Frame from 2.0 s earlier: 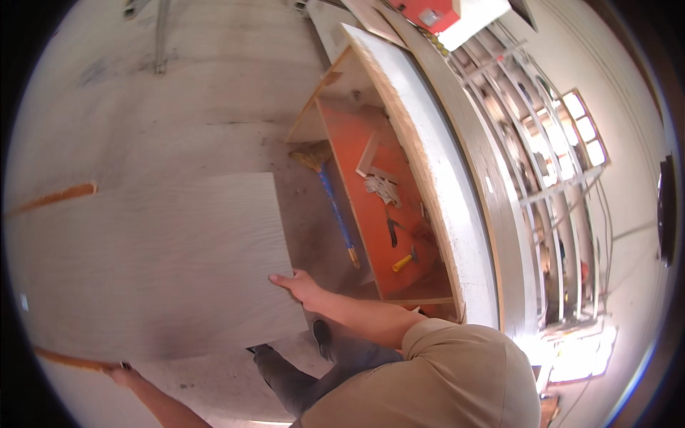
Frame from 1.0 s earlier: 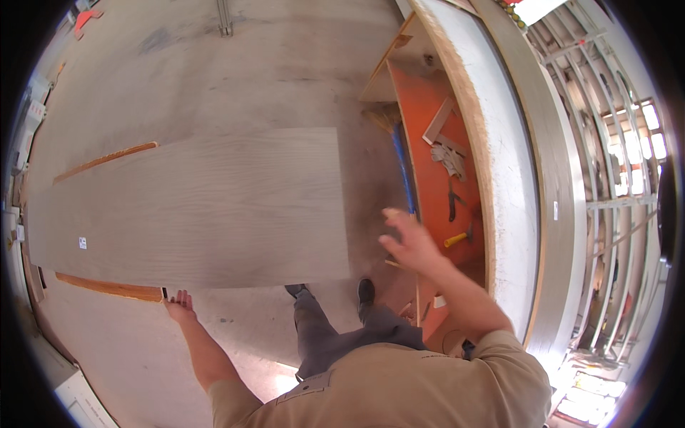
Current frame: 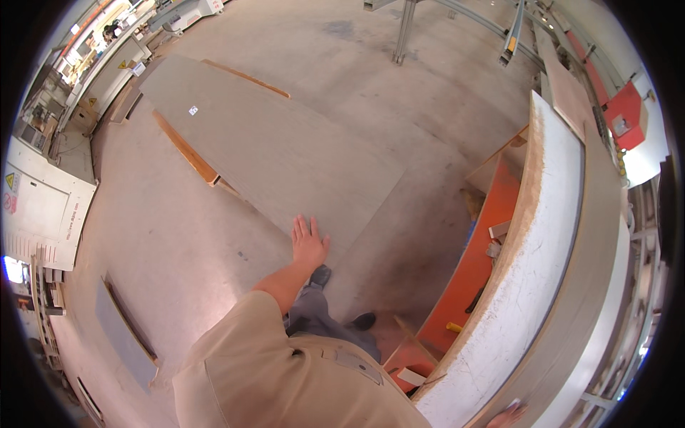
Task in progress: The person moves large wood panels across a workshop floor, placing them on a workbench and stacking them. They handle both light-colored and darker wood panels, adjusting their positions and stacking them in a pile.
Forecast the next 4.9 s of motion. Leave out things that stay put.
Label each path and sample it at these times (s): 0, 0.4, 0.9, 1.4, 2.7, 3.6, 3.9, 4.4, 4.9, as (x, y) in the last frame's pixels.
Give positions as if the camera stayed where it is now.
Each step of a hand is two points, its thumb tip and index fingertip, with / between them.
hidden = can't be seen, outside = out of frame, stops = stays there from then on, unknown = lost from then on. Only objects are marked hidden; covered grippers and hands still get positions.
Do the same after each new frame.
grey-brown wood panel: (578, 289) (532, 371) (534, 357) (510, 322) (267, 172) (326, 198) (359, 225) (329, 207) (255, 132)
left hand: (326, 237)/(311, 219) (329, 242)/(319, 219) (480, 328)/(488, 298) (468, 343)/(461, 345) (255, 221)/(267, 222) (234, 218)/(247, 217) (300, 274)/(312, 271) (266, 231)/(273, 228) (273, 208)/(276, 210)
right hand: (515, 402)/(526, 403) outside (555, 382)/(554, 385) (547, 347)/(553, 355) (369, 136)/(382, 141) (555, 364)/(563, 365) (555, 372)/(558, 374) (546, 352)/(544, 347) (470, 279)/(479, 264)

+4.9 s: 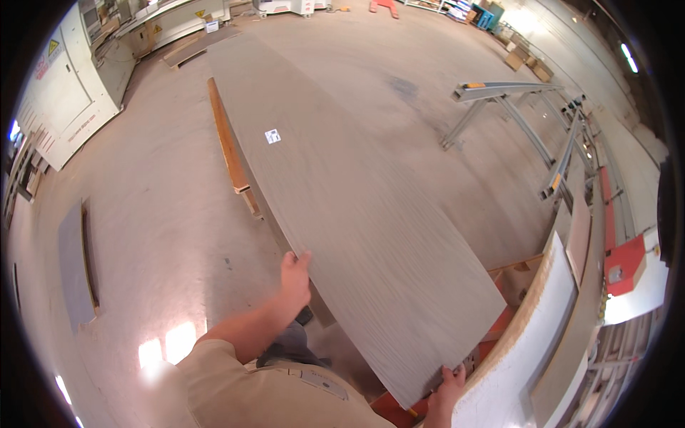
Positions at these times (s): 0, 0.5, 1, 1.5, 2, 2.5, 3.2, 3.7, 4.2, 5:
grey-brown wood panel: (342, 193) (319, 175) (312, 169) (317, 168) (308, 172) (314, 178) (302, 180) (294, 179) (286, 195) (282, 169)
grey-brown wood panel: (580, 316) (580, 316) (580, 316) (580, 316) (580, 316) (580, 316) (580, 316) (580, 316) (580, 316) outside
left hand: (305, 250)/(305, 252) (274, 263)/(285, 269) (275, 268)/(293, 273) (300, 272)/(296, 277) (294, 281)/(298, 282) (293, 281)/(295, 286) (224, 176)/(229, 189) (223, 180)/(224, 192) (215, 188)/(214, 189) (416, 377)/(427, 373)
right hand: (445, 369)/(455, 359) (394, 319)/(393, 318) (371, 302)/(373, 301) (439, 241)/(439, 242) (413, 232)/(417, 241) (407, 231)/(413, 242) (395, 284)/(386, 288) (384, 293)/(376, 297) (379, 306)/(399, 301) outside

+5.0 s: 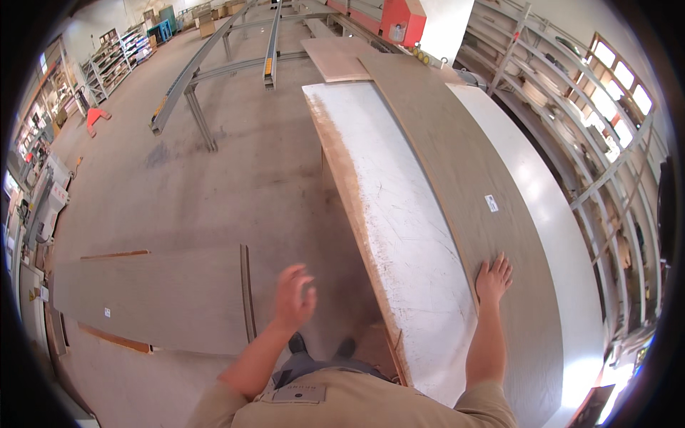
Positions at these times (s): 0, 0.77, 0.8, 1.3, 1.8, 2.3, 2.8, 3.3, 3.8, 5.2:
grey-brown wood panel: (487, 219) (497, 298) (499, 298) (450, 275) (355, 286) (250, 294) (193, 306) (181, 299) (168, 297) (164, 304)
left hand: (311, 288)/(308, 278) (400, 261)/(393, 247) (401, 261)/(393, 246) (377, 263)/(364, 253) (334, 322)/(343, 319) (263, 340)/(274, 331) (202, 353)/(214, 342) (155, 345)/(161, 341) (159, 348)/(165, 347) (162, 341)/(167, 341)
right hand: (487, 264)/(503, 256) (544, 314)/(552, 309) (543, 298)/(550, 295) (508, 260)/(520, 250) (430, 239)/(450, 224) (322, 221)/(332, 195) (223, 235)/(222, 212) (248, 238)/(245, 219) (467, 226)/(468, 209) (423, 262)/(434, 243)

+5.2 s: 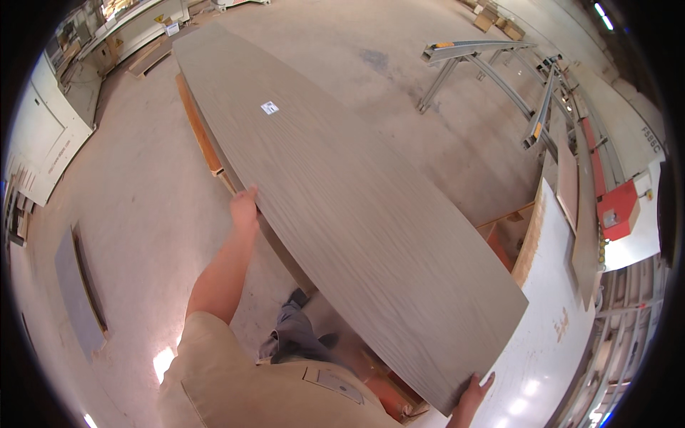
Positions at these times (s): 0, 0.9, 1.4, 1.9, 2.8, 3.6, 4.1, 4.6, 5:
grey-brown wood panel: (326, 187) (287, 143) (286, 158) (272, 153) (277, 153) hidden hidden (271, 138) (271, 138)
grey-brown wood panel: (585, 219) (585, 219) (585, 219) (585, 219) (585, 219) outside outside (488, 414) (529, 393)
left hand: (254, 186)/(256, 191) (274, 235)/(280, 245) (252, 240)/(276, 240) (276, 235)/(281, 238) (267, 238)/(271, 240) (479, 308)/(492, 294) (496, 284)/(505, 271) (499, 311)/(508, 296) (467, 347)/(462, 332)
right hand: (477, 374)/(490, 371) (352, 262)/(374, 250) (379, 287)/(397, 276) (389, 317)/(400, 313) (384, 201)/(392, 192) (485, 412)/(491, 420) outside outside (486, 427)/outside

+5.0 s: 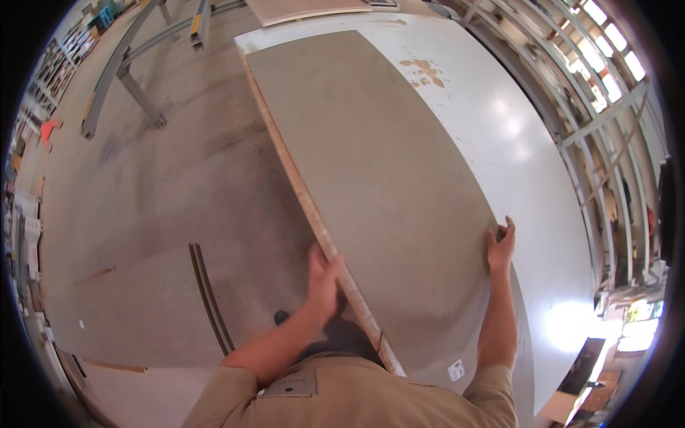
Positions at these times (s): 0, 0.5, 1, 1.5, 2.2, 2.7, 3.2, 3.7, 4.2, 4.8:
grey-brown wood panel: (417, 267) (302, 332) (216, 331) (224, 316) (161, 299) (150, 308) (191, 302) (178, 317) (142, 309) (125, 310)
left hand: (337, 255)/(326, 243) (302, 314)/(308, 308) (232, 350)/(248, 339) (200, 350)/(210, 334) (147, 345)/(153, 339) (168, 344)/(173, 334) (237, 338)/(243, 332) (207, 341)/(212, 340) (184, 346)/(193, 340) (204, 343)/(218, 333)
right hand: (490, 232)/(506, 218) (444, 241)/(462, 223) (334, 234)/(341, 222) (267, 207)/(276, 198) (165, 236)/(165, 227) (423, 195)/(435, 184) (465, 188)/(465, 189) (428, 204)/(429, 200) (275, 264)/(273, 250) (215, 288)/(214, 285)

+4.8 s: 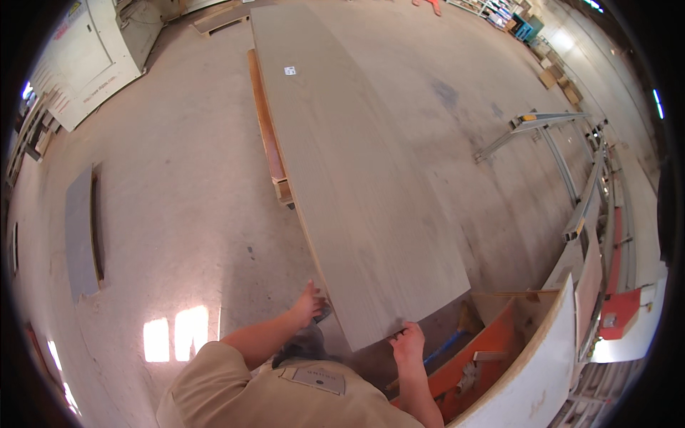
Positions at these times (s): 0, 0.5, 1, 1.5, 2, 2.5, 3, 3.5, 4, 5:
grey-brown wood panel: (353, 171) (354, 198) (354, 198) hidden hidden hidden hidden hidden hidden hidden
left hand: (310, 280)/(317, 289) (310, 254)/(304, 246) (398, 301)/(394, 299) (453, 390)/(454, 381) (486, 395)/(484, 393) (482, 399)/(479, 397) (480, 401)/(476, 400) (479, 399)/(476, 397) (497, 375)/(497, 373) (496, 385)/(495, 378)
right hand: (404, 324)/(403, 318) (387, 379)/(396, 369) (413, 418)/(427, 410) outside outside outside outside outside outside outside

